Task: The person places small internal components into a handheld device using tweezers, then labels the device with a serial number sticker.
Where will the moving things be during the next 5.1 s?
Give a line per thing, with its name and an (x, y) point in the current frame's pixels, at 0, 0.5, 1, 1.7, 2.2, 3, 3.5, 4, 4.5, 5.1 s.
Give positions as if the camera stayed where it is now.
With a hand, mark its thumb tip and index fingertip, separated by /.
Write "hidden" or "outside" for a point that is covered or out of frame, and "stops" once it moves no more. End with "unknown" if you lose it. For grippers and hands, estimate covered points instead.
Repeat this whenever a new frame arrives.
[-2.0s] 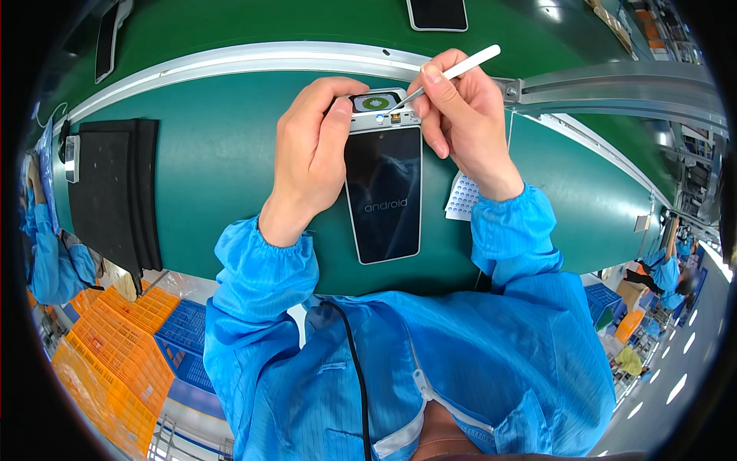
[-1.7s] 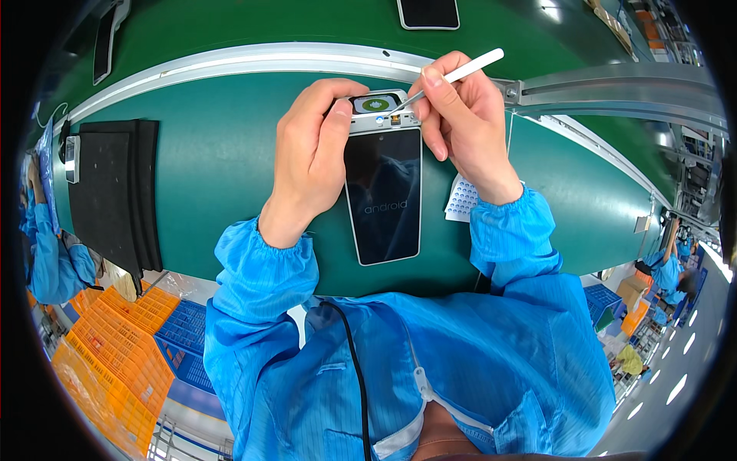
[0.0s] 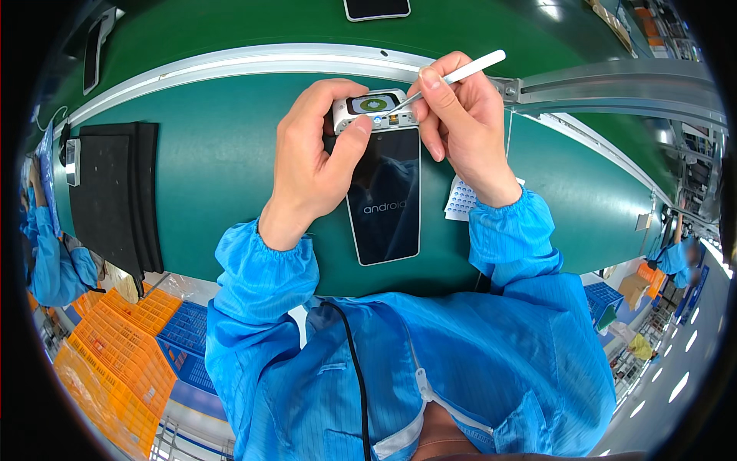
metal tweezers: hidden (448, 79) (452, 81) (458, 84) (441, 98) (464, 149) (466, 204) (564, 195) (573, 237) (579, 257)
white handheld terminal: (377, 7) (377, 7) (377, 7) (377, 7) (377, 7) (377, 7) outside (520, 205) (545, 233) (551, 240)
white sheet of blue stickers: (465, 196) (465, 196) (465, 196) (465, 196) (465, 196) (465, 196) (465, 196) (537, 195) (537, 233) (528, 238)
left hand: (363, 120)/(362, 95) (368, 120)/(362, 96) (367, 118)/(362, 95) (371, 120)/(359, 98) (343, 105)/(360, 95) (354, 185)/(321, 138) outside (497, 235)/(497, 168) (531, 232)/(557, 200) (535, 222)/(533, 212)

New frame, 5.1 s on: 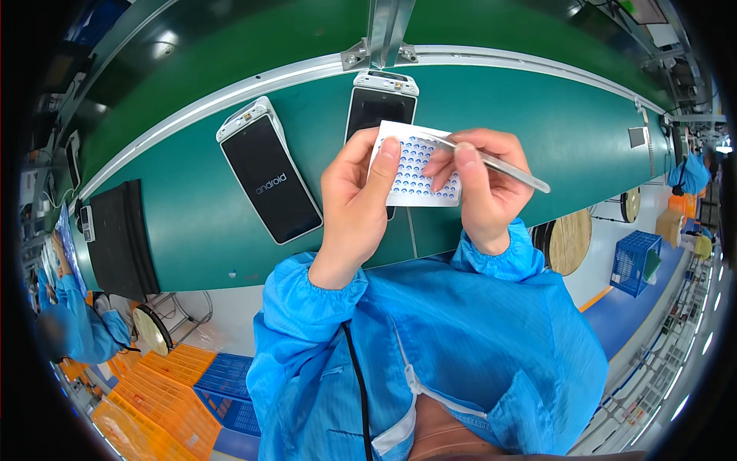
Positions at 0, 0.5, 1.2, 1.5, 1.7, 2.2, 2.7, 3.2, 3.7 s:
metal tweezers: (484, 159) (478, 177) (474, 165) (529, 174) (534, 138) (476, 91) (434, 83) (418, 89) (410, 76)
white handheld terminal: (378, 136) (378, 136) (378, 136) (378, 136) (378, 136) (376, 148) (364, 150) stops
white sheet of blue stickers: (417, 167) (410, 167) (409, 168) (452, 159) (435, 183) (416, 211) stops
small round blue sticker: hidden hidden (402, 149) (470, 141) (476, 102) (403, 85) (369, 90) (353, 105) (356, 107)
left hand: (391, 141)/(403, 137) (374, 145)/(396, 143) (377, 148)/(398, 143) (418, 149)/(422, 129) (403, 169)/(354, 104) (397, 137)/(363, 82) (347, 102)/(348, 86) (329, 100)/(337, 85) (325, 103)/(327, 83)
right hand: (461, 153)/(454, 139) (439, 171)/(452, 156) (449, 161)/(454, 147) (520, 164)/(521, 147) (529, 131)/(529, 119) (468, 86)/(460, 82) (416, 77)/(417, 77) (399, 85)/(406, 88) (399, 73)/(399, 79)

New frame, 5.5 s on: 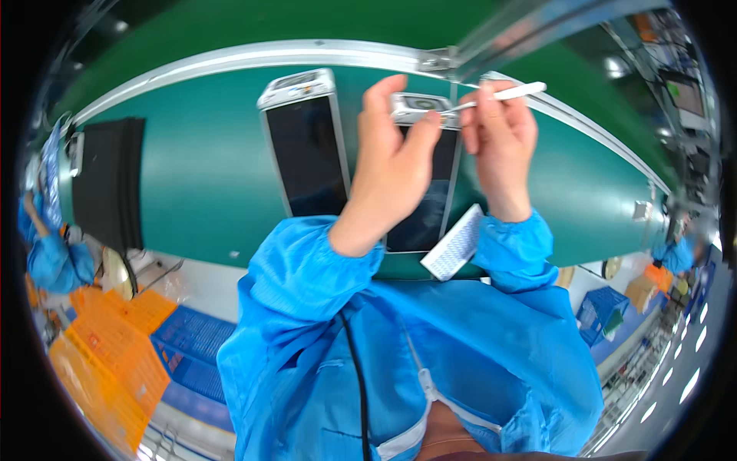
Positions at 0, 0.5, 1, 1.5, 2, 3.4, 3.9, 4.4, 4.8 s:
left hand: (433, 115)/(404, 82) (433, 112)/(407, 81) (391, 98)/(392, 76) (394, 101)/(396, 76) unknown

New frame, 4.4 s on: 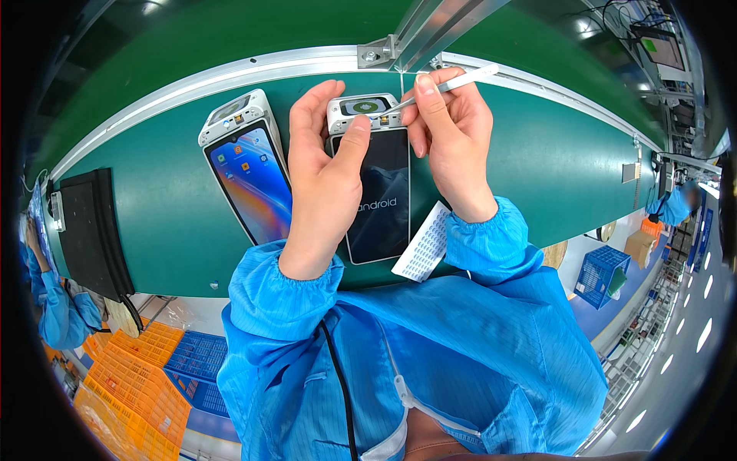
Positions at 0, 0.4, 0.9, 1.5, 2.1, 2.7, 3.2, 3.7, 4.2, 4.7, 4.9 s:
metal tweezers: (447, 89) (452, 90) (464, 91) (506, 162) (482, 131) (483, 129) (486, 130) (498, 138) (495, 135) (485, 140) (496, 138)
white handheld terminal: (248, 169) (248, 169) (248, 169) (248, 169) (256, 175) (255, 173) (249, 184) (259, 193) (218, 120) outside outside
left hand: (363, 118)/(339, 85) (366, 119)/(335, 84) (363, 112)/(334, 81) (276, 179)/(186, 164) (300, 184)/(219, 153) (296, 173)/(213, 145) (289, 175)/(209, 151) (247, 188)/(221, 163) (259, 135)/(177, 116) (207, 15)/(146, 20) (367, 148)/(261, 99)

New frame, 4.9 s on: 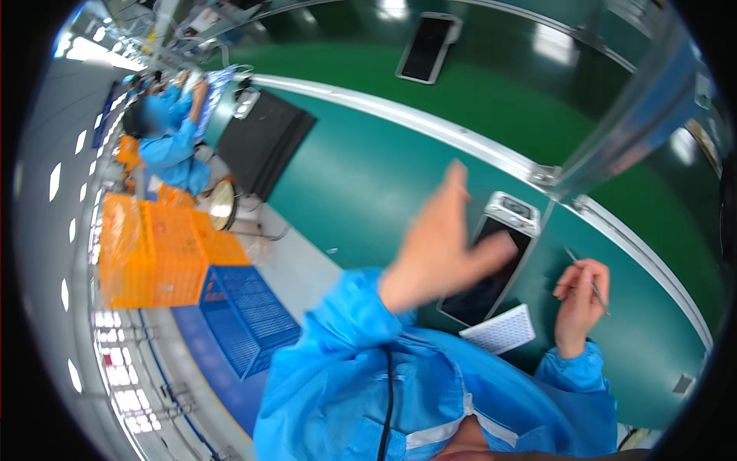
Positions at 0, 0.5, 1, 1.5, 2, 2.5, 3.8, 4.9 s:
metal tweezers: (590, 282) (584, 276) (588, 274) (584, 278) (546, 297) stops
white handheld terminal: (489, 260) (401, 188) (348, 164) (348, 164) (348, 164) (367, 159) (357, 157) (350, 170)
white sheet of blue stickers: (499, 330) (499, 330) (499, 330) (503, 333) (499, 298) stops
left hand: (500, 234)/(455, 159) (420, 210)/(378, 159) (382, 189)/(343, 150) (511, 338)/(525, 309) (376, 186)/(332, 157) (376, 186)/(352, 139) (375, 178)/(340, 134) (359, 165)/(329, 139)
right hand: (588, 269)/(578, 265) (585, 265)/(573, 260) (583, 259)/(576, 255) (578, 272)/(570, 264) (529, 287)/(540, 276) stops

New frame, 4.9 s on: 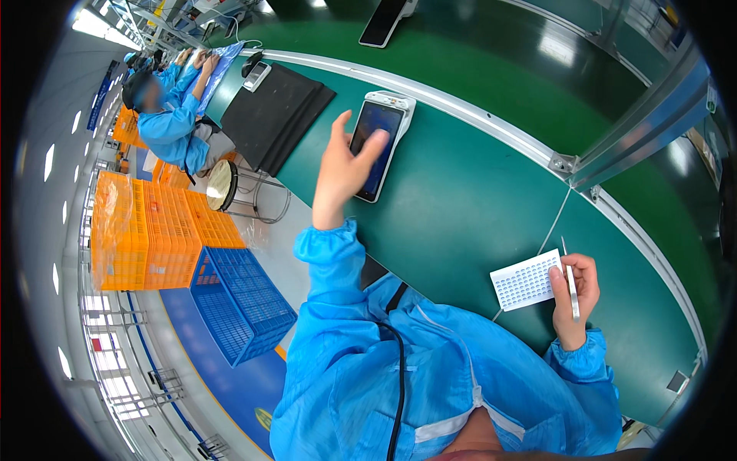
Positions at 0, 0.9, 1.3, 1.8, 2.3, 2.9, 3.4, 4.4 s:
metal tweezers: (570, 280) (571, 279) (565, 283) (569, 277) (594, 271) (593, 276) stops
white handheld terminal: (378, 145) (375, 139) (428, 23) (410, 1) stops
white sheet of blue stickers: (526, 281) (528, 280) (524, 280) (525, 275) (565, 285) (562, 239) (560, 234) (564, 239)
left hand: (387, 141)/(353, 113) (385, 168)/(343, 134) (427, 46)/(389, 16) (507, 174)/(508, 149) (549, 300)/(566, 269) (560, 239)/(557, 216) (561, 253)/(555, 186) (559, 283)/(566, 200)
right hand: (556, 271)/(564, 260) (556, 269)/(564, 259) (549, 274)/(557, 262) (557, 270)/(566, 259) (591, 264)/(590, 255) (585, 262)/(585, 255) (582, 263)/(581, 256) (588, 261)/(586, 259)

